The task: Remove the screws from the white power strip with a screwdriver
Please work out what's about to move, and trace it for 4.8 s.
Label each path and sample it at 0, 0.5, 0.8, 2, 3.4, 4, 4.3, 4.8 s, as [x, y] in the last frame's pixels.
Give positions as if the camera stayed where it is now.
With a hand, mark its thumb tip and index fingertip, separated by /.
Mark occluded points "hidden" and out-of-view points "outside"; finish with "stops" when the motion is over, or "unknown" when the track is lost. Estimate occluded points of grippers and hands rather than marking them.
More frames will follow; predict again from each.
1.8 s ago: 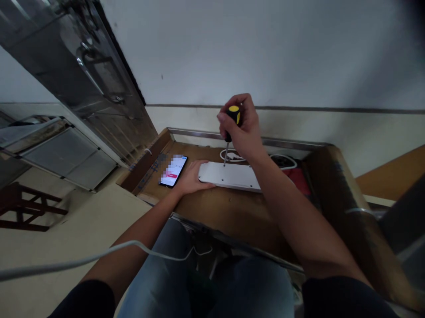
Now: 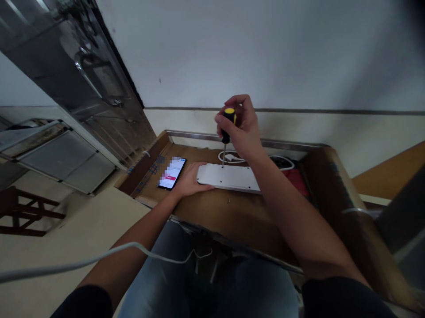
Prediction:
left hand: [213, 188]/[208, 164] [213, 188]/[207, 164] [213, 188]/[208, 164] [213, 187]/[207, 164] [213, 187]/[208, 164] [212, 186]/[201, 155] [212, 186]/[203, 156] [212, 185]/[204, 158]
right hand: [218, 113]/[224, 107] [222, 109]/[227, 106] [224, 106]/[221, 109] [212, 122]/[216, 110] [214, 122]/[228, 112] [233, 118]/[224, 103] [216, 122]/[233, 113] [229, 116]/[217, 100]

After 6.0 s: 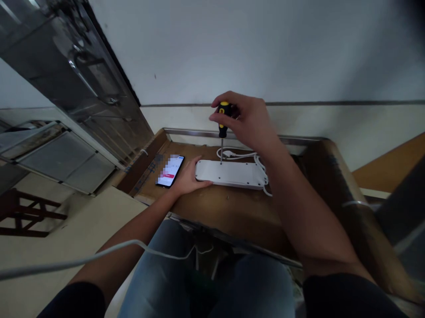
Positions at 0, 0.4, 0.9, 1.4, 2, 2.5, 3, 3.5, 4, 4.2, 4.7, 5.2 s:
black and yellow screwdriver: [222, 133] [221, 131] [222, 130] [221, 131] [218, 133] [225, 132] [226, 131] [227, 132] [218, 129] [215, 132] [215, 133] [208, 132]
right hand: [208, 114]/[211, 110] [217, 110]/[210, 101] [215, 110]/[218, 103] [209, 116]/[213, 98] [214, 119]/[204, 105] [208, 115]/[222, 105] [228, 117]/[210, 105] [215, 116]/[231, 105] [219, 103]/[234, 107] [213, 109]/[229, 112] [211, 111]/[228, 111] [202, 118]/[214, 112]

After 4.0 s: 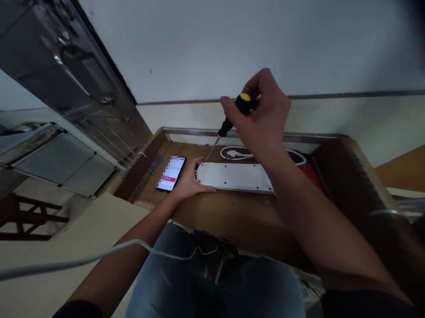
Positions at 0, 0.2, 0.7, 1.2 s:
black and yellow screwdriver: [225, 129] [221, 132] [220, 133] [213, 132]
right hand: [226, 98]/[244, 103] [218, 106]/[238, 109] [216, 108]/[236, 108] [206, 117]/[219, 109]

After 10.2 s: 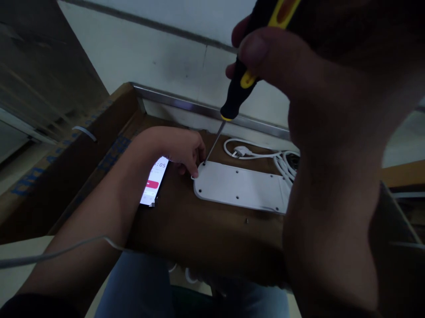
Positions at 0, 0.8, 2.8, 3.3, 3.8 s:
black and yellow screwdriver: [235, 97] [251, 92] [233, 99] [249, 95] outside

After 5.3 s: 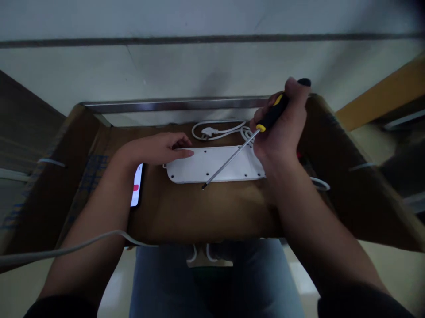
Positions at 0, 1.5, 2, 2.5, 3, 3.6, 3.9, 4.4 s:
black and yellow screwdriver: [264, 124] hidden [236, 132] [236, 132] [237, 133] [239, 133] [241, 134] [242, 135]
small metal screw: [203, 187] hidden [184, 175] [183, 176] [183, 178] stops
left hand: [195, 155]/[192, 148] [188, 154]/[187, 156] [188, 153]/[186, 155] [185, 150]/[185, 155] [186, 150]/[187, 154] stops

